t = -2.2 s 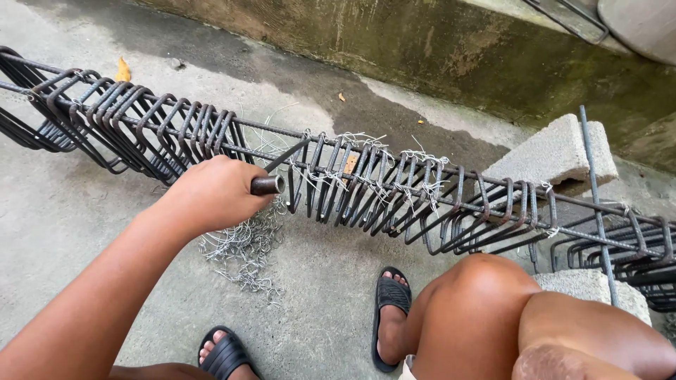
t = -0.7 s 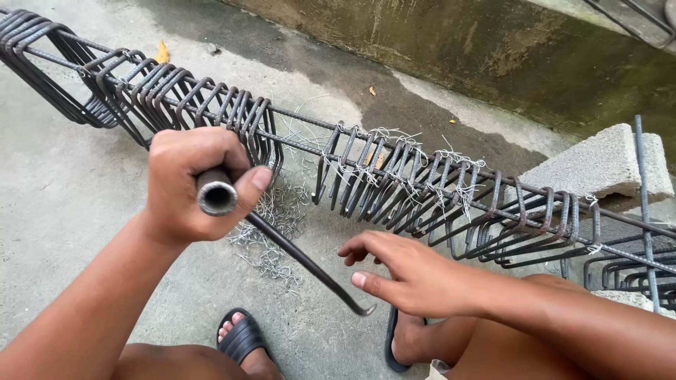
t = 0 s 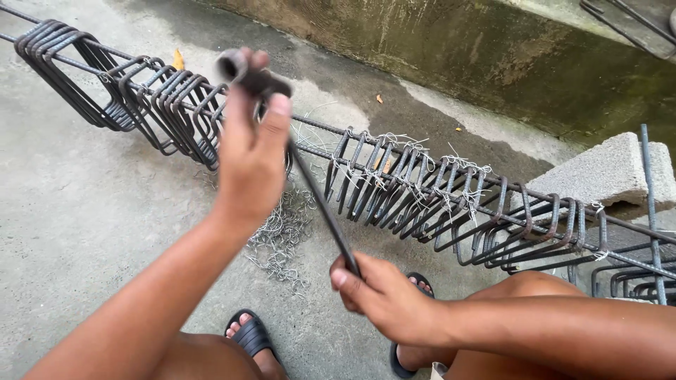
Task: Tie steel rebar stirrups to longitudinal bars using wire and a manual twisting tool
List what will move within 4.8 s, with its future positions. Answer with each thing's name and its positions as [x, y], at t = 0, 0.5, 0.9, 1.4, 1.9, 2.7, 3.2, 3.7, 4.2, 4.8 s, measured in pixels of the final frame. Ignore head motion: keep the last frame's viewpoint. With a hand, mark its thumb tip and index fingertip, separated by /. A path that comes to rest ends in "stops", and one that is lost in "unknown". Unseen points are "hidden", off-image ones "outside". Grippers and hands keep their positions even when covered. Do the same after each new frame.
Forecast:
T-handled steel wire twisting hook: [299, 164] [311, 119] [256, 51] [292, 134] [294, 118] [293, 107] [296, 146] [295, 174] [290, 177] [324, 157]
left hand: [282, 101]/[254, 49] [307, 146]/[324, 169] [262, 76]/[274, 114] [296, 158]/[308, 180] [294, 138]/[308, 163] [291, 135]/[304, 144] [294, 168]/[306, 175] [294, 197]/[292, 207] [279, 217]/[278, 233] [313, 196]/[315, 215]
right hand: [338, 277]/[338, 289] [344, 272]/[348, 265] [392, 276]/[395, 264] [406, 277]/[408, 265] [411, 271]/[414, 258] [414, 275]/[413, 254] [425, 273]/[420, 251] [422, 271]/[418, 251] [420, 268]/[415, 249] [418, 267]/[420, 252]

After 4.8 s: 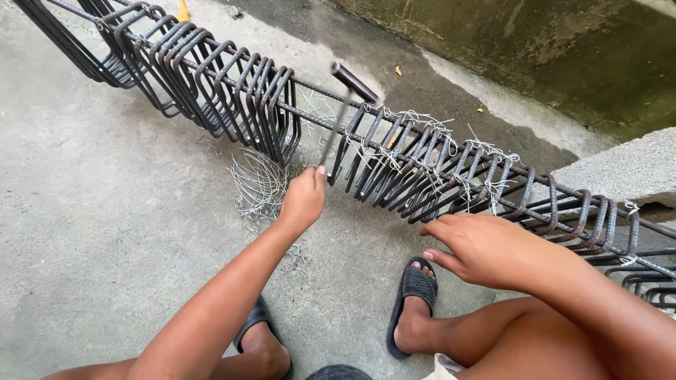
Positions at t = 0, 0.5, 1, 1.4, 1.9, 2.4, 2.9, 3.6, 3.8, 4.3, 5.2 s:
T-handled steel wire twisting hook: [337, 127] [331, 124] [317, 120] [322, 132] [325, 131] [330, 129] [309, 110] [350, 138] [333, 105] [334, 100] [341, 111]
left hand: [323, 168]/[323, 187] [319, 172]/[316, 186] [300, 168]/[299, 182] [299, 173]/[293, 189] [306, 175]/[301, 190] [325, 179]/[327, 191] [314, 165]/[319, 176] [322, 176]/[315, 190] [321, 160]/[317, 172] [320, 151]/[322, 167] [313, 153]/[302, 167]
right hand: [429, 253]/[431, 237] [441, 255]/[439, 235] [443, 255]/[442, 234] [445, 254]/[443, 232] [444, 253]/[443, 233] [440, 255]/[438, 235] [446, 253]/[443, 231] [449, 251]/[447, 228] [450, 249]/[448, 228] [454, 246]/[453, 229] [459, 245]/[457, 224]

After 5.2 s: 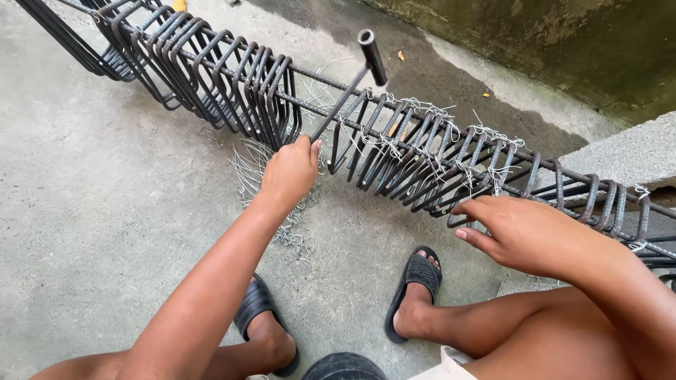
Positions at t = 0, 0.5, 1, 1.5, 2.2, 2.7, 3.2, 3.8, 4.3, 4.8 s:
T-handled steel wire twisting hook: [343, 100] [328, 100] [338, 97] [340, 102] [260, 87] [258, 110] [283, 120] [274, 118] [298, 134] [273, 124]
left hand: [315, 143]/[305, 158] [300, 144]/[288, 156] [308, 141]/[297, 154] [318, 147]/[307, 164] [248, 135]/[243, 154] [253, 165]/[253, 182] [275, 168]/[276, 192] [273, 168]/[277, 185] [295, 182]/[296, 204] [278, 176]/[279, 191]
right hand: [465, 233]/[463, 212] [468, 233]/[467, 214] [467, 232]/[468, 214] [468, 228]/[464, 211] [469, 233]/[467, 214] [473, 234]/[472, 216] [471, 235]/[470, 217] [475, 235]/[473, 217] stops

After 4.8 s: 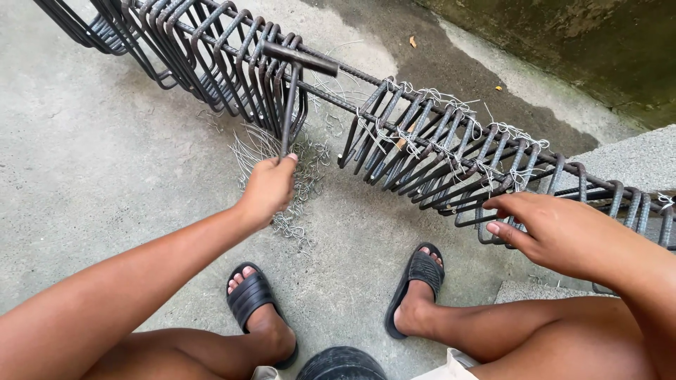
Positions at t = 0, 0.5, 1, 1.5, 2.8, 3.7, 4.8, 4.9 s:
T-handled steel wire twisting hook: [290, 103] [282, 128] [295, 141] [305, 146] [291, 63] [386, 18] [419, 226] [434, 247]
left hand: [293, 159]/[294, 174] [275, 180]/[274, 199] [288, 189]/[285, 207] [294, 194]/[290, 213] [283, 125]/[282, 141] [389, 78]/[380, 99] [317, 184]/[307, 162] [289, 163]/[280, 145]
right hand: [497, 229]/[497, 212] [496, 229]/[497, 211] [495, 229]/[496, 211] [495, 229]/[495, 211] [485, 229]/[483, 213] [506, 186]/[496, 160] [454, 249]/[443, 243] [464, 257]/[458, 247]

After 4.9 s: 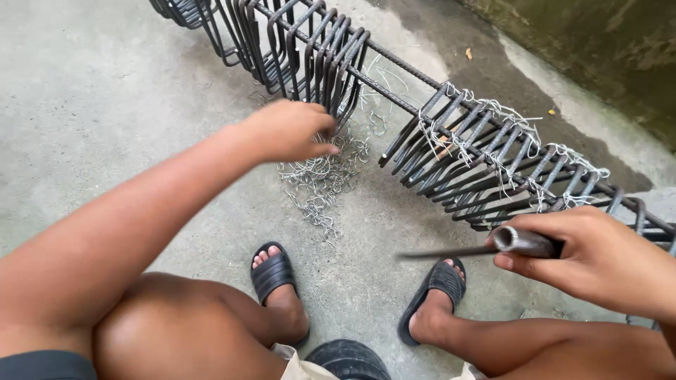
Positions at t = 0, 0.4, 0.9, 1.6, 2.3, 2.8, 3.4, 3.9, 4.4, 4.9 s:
T-handled steel wire twisting hook: [475, 251] [502, 265] [503, 252] [476, 224] [437, 221] [422, 208] [445, 200] [461, 194] [460, 193] [459, 222]
piece of silver tie wire: hidden hidden hidden [381, 102] [470, 58] [505, 75] [476, 43] [447, 154] [461, 184] [451, 217]
left hand: [336, 152]/[328, 135] [300, 163]/[292, 159] [303, 184]/[300, 186] [377, 71]/[384, 106] [468, 5]/[450, 63] [511, 26]/[495, 78] [486, 49]/[478, 96] [423, 142]/[419, 136] [448, 161]/[458, 151] [444, 231]/[430, 199]
right hand: [506, 265]/[501, 255] [545, 288]/[515, 275] [540, 279]/[512, 268] [517, 239]/[508, 226] [459, 180]/[437, 159] [449, 174]/[449, 189] [475, 169]/[474, 170] [468, 184]/[471, 140] [461, 204]/[463, 185] [472, 249]/[478, 227]

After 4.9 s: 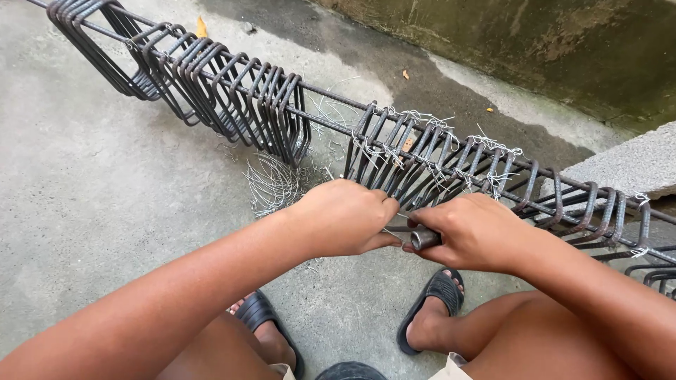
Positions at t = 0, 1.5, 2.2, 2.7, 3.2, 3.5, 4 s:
T-handled steel wire twisting hook: [407, 231] [413, 241] [400, 226] [418, 221] [413, 221] [418, 213] [425, 233]
piece of silver tie wire: [397, 228] [399, 235] [390, 229] [396, 212] [403, 214] [405, 204] [406, 211]
left hand: [391, 242]/[374, 215] [382, 227]/[372, 229] [362, 229]/[365, 229] [383, 218]/[376, 236] [388, 219]/[385, 238] [391, 210]/[394, 232] [389, 219]/[389, 236]
right hand: [422, 253]/[425, 232] [432, 259]/[435, 244] [422, 244]/[426, 238] [430, 229]/[409, 204] [432, 221]/[421, 205] [436, 213]/[424, 196] [435, 221]/[424, 204]

